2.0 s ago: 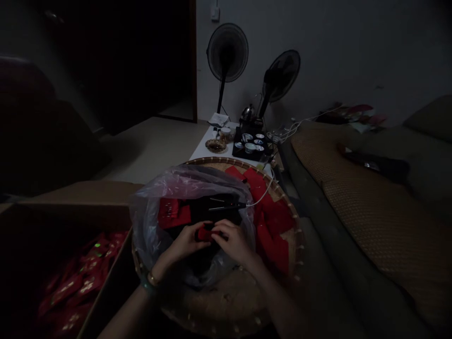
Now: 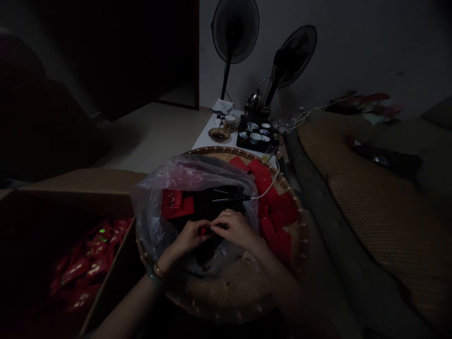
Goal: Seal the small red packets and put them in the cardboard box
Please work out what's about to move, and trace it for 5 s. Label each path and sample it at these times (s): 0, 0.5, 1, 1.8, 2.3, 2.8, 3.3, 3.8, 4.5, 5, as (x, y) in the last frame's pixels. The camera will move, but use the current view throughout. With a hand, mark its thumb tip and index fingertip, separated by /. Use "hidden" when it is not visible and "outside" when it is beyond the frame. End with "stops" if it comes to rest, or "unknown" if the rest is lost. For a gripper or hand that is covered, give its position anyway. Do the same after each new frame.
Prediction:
small red packet: (206, 231) (209, 237) (212, 231) (207, 231) (207, 221) (219, 218) (219, 219) (219, 219) (219, 218) (220, 222)
left hand: (212, 235)/(215, 227) (215, 244)/(215, 234) (214, 251)/(212, 238) (217, 231)/(216, 227) (217, 219)/(215, 215) (230, 213)/(225, 210) (229, 214)/(225, 211) (228, 213)/(224, 211) (228, 214)/(224, 211) (231, 219)/(227, 217)
right hand: (211, 229)/(208, 228) (216, 220)/(216, 209) (213, 211)/(217, 218) (216, 201)/(217, 196) (227, 204)/(224, 189) (225, 206)/(222, 199) (225, 208)/(222, 197) (225, 206)/(222, 198) (224, 204)/(222, 194) (213, 205)/(215, 206)

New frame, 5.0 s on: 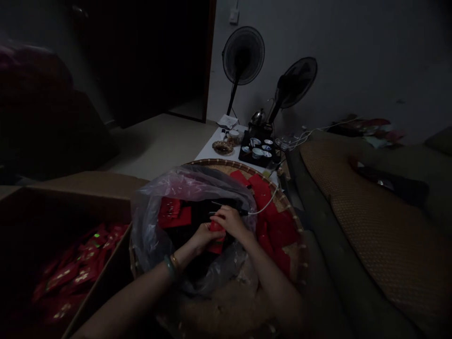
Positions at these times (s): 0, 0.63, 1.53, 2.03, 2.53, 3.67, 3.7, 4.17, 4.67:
small red packet: hidden (177, 219) (177, 219) (176, 218) (174, 217) (221, 231) (220, 230) (222, 235) (215, 239)
left hand: (228, 234)/(224, 232) (224, 243)/(222, 239) (223, 249)/(224, 239) (220, 248)/(223, 243) unknown
right hand: (211, 217)/(213, 219) (222, 224)/(224, 227) (188, 223)/(183, 214) (186, 224)/(184, 216) (184, 223)/(182, 217) (228, 221)/(228, 209) (228, 222)/(228, 210) (234, 223)/(232, 222) (229, 231)/(225, 226)

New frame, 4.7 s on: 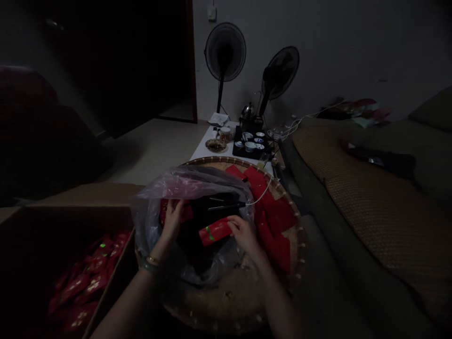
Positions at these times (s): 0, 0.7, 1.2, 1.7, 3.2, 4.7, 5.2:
small red packet: (215, 232) (212, 242) (205, 243) (199, 235) (195, 235) stops
left hand: (183, 200)/(180, 192) (199, 242)/(205, 230) (203, 249)/(209, 236) (197, 241)/(199, 223) (191, 237)/(200, 229) (195, 236)/(198, 216) (189, 234)/(188, 222)
right hand: (228, 223)/(224, 219) (211, 243)/(207, 245) (213, 236)/(206, 240) (218, 247)/(210, 224) (218, 226)/(214, 220) (211, 234)/(200, 221) (221, 232)/(214, 221)

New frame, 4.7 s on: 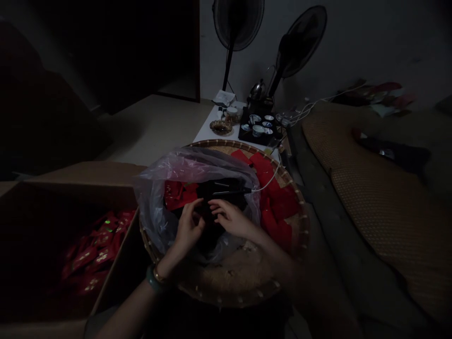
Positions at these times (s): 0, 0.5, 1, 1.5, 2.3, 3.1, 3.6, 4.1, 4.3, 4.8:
small red packet: (198, 219) (198, 218) (200, 220) (196, 216) (201, 215) (198, 214) (218, 223) (218, 221) (220, 222) (222, 226)
left hand: (200, 220)/(204, 201) (194, 217)/(193, 206) (195, 215)/(192, 206) (200, 215)/(202, 203) (205, 212)/(206, 199) (203, 213)/(206, 202) (218, 235)/(219, 224) (219, 235)/(219, 227) (219, 236)/(218, 229) (222, 232)/(222, 228)
right hand: (217, 219)/(206, 206) (226, 216)/(219, 206) (218, 226)/(214, 218) (226, 216)/(227, 213) (216, 222)/(207, 215) (214, 236)/(213, 210) (221, 217)/(218, 214) (229, 212)/(229, 213) (231, 211)/(233, 216) (222, 218)/(226, 221)

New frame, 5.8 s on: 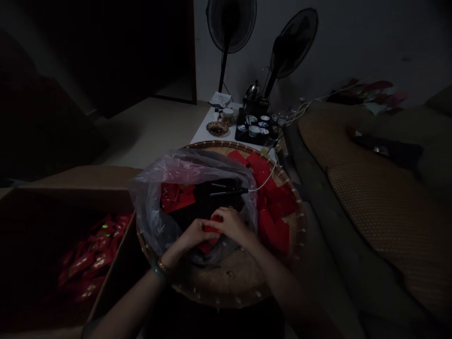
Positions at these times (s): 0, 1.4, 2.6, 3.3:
small red packet: (211, 234) (220, 208) stops
left hand: (221, 238)/(221, 232) (230, 204)/(224, 201) stops
right hand: (207, 222)/(211, 220) (226, 198)/(223, 190) stops

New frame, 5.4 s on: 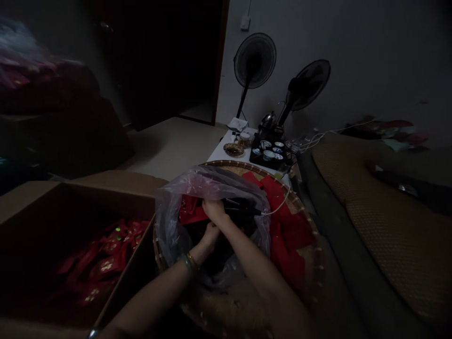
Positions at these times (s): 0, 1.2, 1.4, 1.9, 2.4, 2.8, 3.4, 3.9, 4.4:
small red packet: (198, 211) (229, 238) (229, 238) (230, 232) (232, 241) (228, 242) (225, 237) (216, 227) (213, 226)
right hand: (205, 203)/(205, 200) (235, 229)/(231, 216) (234, 229)/(231, 220) (237, 232)/(235, 231) (231, 248)/(224, 240) (234, 240)/(225, 244) (234, 226)/(221, 234) (230, 261)/(224, 230) (226, 258)/(220, 240)

